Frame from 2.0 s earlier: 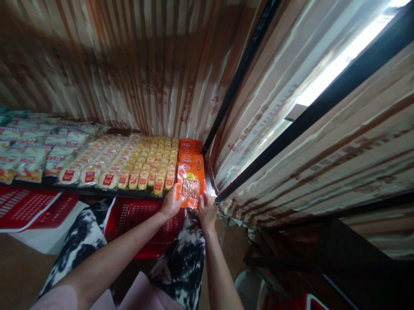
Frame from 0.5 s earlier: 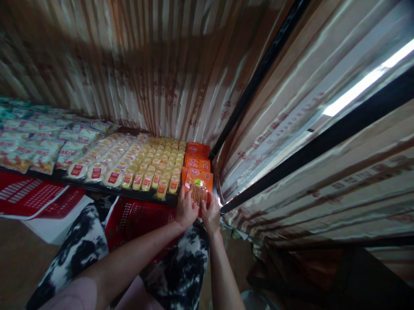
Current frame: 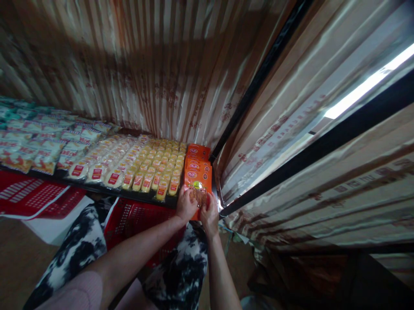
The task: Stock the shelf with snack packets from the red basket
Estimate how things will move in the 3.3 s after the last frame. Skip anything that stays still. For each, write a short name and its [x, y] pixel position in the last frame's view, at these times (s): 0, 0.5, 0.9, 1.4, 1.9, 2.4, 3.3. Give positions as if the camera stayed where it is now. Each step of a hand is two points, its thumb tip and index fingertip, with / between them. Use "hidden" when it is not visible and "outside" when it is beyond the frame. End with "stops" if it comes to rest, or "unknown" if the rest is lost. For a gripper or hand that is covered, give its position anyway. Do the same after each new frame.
orange snack stick packet: [197, 193] [197, 190] [197, 185] [197, 182] [198, 180] [198, 181] [198, 185]
left hand: [192, 199]/[193, 191] [194, 206]/[196, 196] [195, 207]/[198, 193] [195, 202]/[199, 188] [197, 200]/[200, 186] [195, 197]/[196, 188] [195, 198]/[194, 187]
right hand: [206, 205]/[208, 192] [204, 200]/[208, 192] [200, 191]/[205, 186] [201, 187]/[206, 182] [201, 185]/[206, 180] [199, 200]/[200, 191] [196, 208]/[196, 200]

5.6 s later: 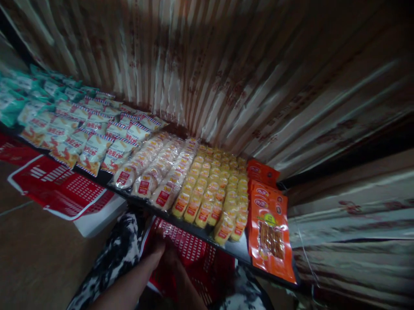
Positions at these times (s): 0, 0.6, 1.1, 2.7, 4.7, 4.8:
small yellow cake packet: hidden hidden [174, 247] [183, 275] hidden [180, 273]

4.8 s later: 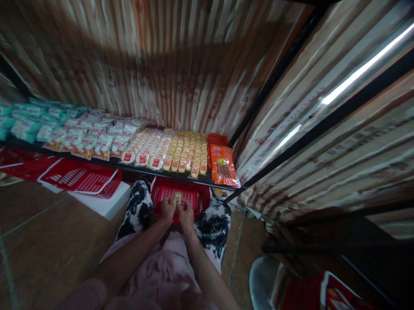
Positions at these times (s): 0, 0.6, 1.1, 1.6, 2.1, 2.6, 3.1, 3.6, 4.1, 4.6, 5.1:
small yellow cake packet: [177, 198] [180, 194] [178, 193] [178, 189] [185, 179] [189, 170] stops
right hand: [178, 204]/[179, 200] [183, 197]/[181, 195] [184, 196]/[182, 193] [181, 192]/[180, 190] [189, 183]/[188, 184] [191, 176]/[191, 173] [192, 175]/[191, 173] [192, 174]/[192, 172] [196, 174]/[197, 169] stops

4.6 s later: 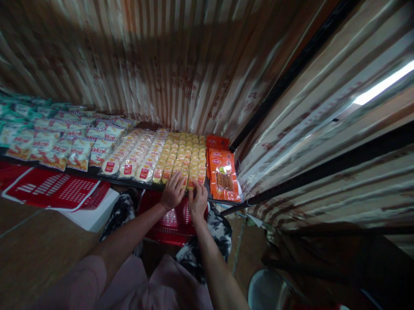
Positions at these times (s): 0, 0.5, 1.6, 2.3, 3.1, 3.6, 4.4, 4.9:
left hand: [183, 188]/[186, 178] [185, 188]/[187, 177] [186, 187]/[185, 174] [187, 181]/[189, 169] [188, 181]/[190, 170] [189, 181]/[190, 170] [189, 181]/[190, 169] [188, 180]/[188, 167]
right hand: [192, 190]/[194, 182] [192, 190]/[194, 181] [192, 190]/[193, 184] [190, 175]/[194, 166] [191, 175]/[195, 167] [192, 175]/[195, 167] [192, 174]/[195, 167] [190, 172]/[194, 164]

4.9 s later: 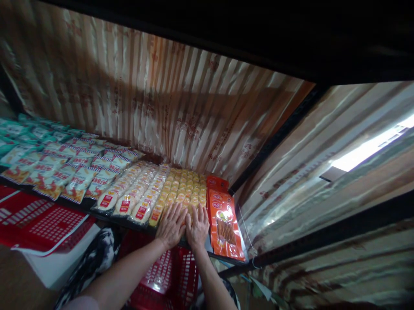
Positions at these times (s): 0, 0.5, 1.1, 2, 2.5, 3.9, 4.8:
left hand: [186, 225]/[188, 209] [185, 224]/[189, 211] [184, 225]/[188, 212] [183, 225]/[187, 212] [188, 236]/[189, 218] [198, 242]/[202, 225] [192, 235]/[197, 220]
right hand: [189, 215]/[193, 206] [187, 219]/[191, 210] [188, 219]/[191, 210] [191, 220]/[195, 209] [193, 219]/[196, 209] [220, 229]/[226, 219] [198, 223]/[200, 212]

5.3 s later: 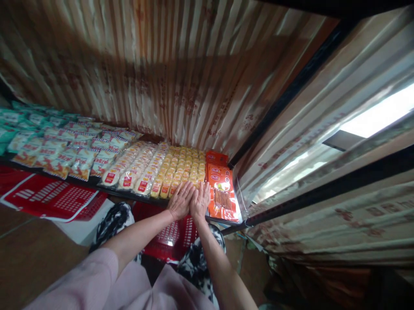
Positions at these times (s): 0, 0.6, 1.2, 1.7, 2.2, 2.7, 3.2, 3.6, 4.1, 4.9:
left hand: [191, 201]/[195, 188] [186, 198]/[189, 185] [169, 194]/[170, 181] [190, 206]/[194, 192] [193, 204]/[198, 192] [186, 196]/[188, 182] [179, 194]/[179, 179] [181, 196]/[180, 181] [183, 196]/[182, 181] [178, 184]/[177, 172]
right hand: [196, 191]/[201, 182] [192, 191]/[197, 180] [188, 191]/[191, 182] [212, 193]/[216, 185] [210, 195]/[215, 186] [203, 188]/[206, 178] [181, 181]/[183, 173] [182, 181]/[184, 174] [184, 181]/[185, 175] [178, 173]/[178, 166]

